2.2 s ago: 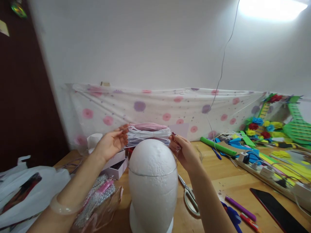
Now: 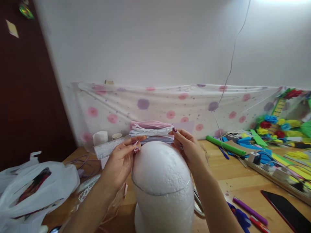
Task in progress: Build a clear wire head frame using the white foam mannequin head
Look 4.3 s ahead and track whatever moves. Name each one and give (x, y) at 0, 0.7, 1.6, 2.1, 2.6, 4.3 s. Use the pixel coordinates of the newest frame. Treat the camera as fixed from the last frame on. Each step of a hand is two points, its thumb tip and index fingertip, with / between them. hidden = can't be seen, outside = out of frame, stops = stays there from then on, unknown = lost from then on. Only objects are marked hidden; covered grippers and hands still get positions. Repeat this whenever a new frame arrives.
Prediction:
left hand: (138, 145)/(142, 138) (134, 146)/(140, 138) (136, 146)/(143, 138) (136, 145)/(143, 137) (137, 146)/(143, 139) (139, 161)/(139, 150)
right hand: (173, 129)/(170, 136) (180, 135)/(172, 135) (183, 135)/(175, 134) (182, 135)/(174, 134) (182, 138)/(176, 136) (201, 140)/(195, 138)

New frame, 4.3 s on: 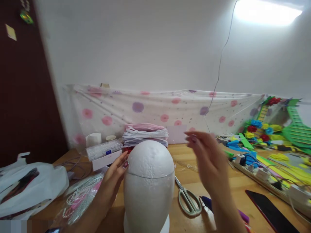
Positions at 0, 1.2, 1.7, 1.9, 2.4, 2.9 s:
left hand: (129, 160)/(130, 151) (128, 135)/(132, 139) (135, 133)/(130, 141) (134, 134)/(130, 142) (134, 136)/(129, 141) (127, 130)/(130, 131)
right hand: (184, 139)/(180, 138) (172, 134)/(170, 142) (167, 134)/(174, 146) (167, 133)/(173, 145) (167, 134)/(171, 144) (169, 133)/(172, 142)

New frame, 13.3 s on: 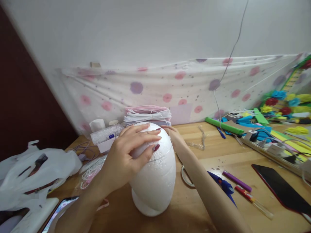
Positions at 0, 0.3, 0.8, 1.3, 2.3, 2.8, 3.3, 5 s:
thin clear wire strand: (150, 135) (152, 132) (148, 126) (150, 131) (148, 132) (146, 133) (148, 131) (148, 139)
left hand: (152, 145)/(160, 140) (157, 146)/(163, 140) (151, 140)/(162, 133) (156, 134)/(166, 127) (155, 133)/(163, 131) (159, 137)/(147, 137) (161, 137)/(150, 137) (152, 141)/(138, 135)
right hand: (166, 127)/(165, 126) (179, 135)/(179, 127) (159, 153)/(155, 147) (154, 145)/(153, 149) (150, 148)/(151, 151) (154, 146)/(153, 147) (156, 147)/(148, 148) unknown

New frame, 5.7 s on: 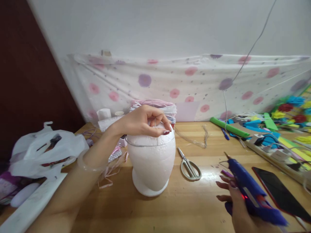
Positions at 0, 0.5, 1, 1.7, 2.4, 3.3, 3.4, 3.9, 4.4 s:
left hand: (162, 132)/(148, 124) (163, 132)/(148, 125) (163, 130)/(148, 123) (165, 131)/(149, 123) (162, 128)/(148, 122) (164, 122)/(146, 118) (162, 121)/(146, 118) stops
right hand: (224, 180)/(221, 183) (185, 189)/(184, 188) unknown

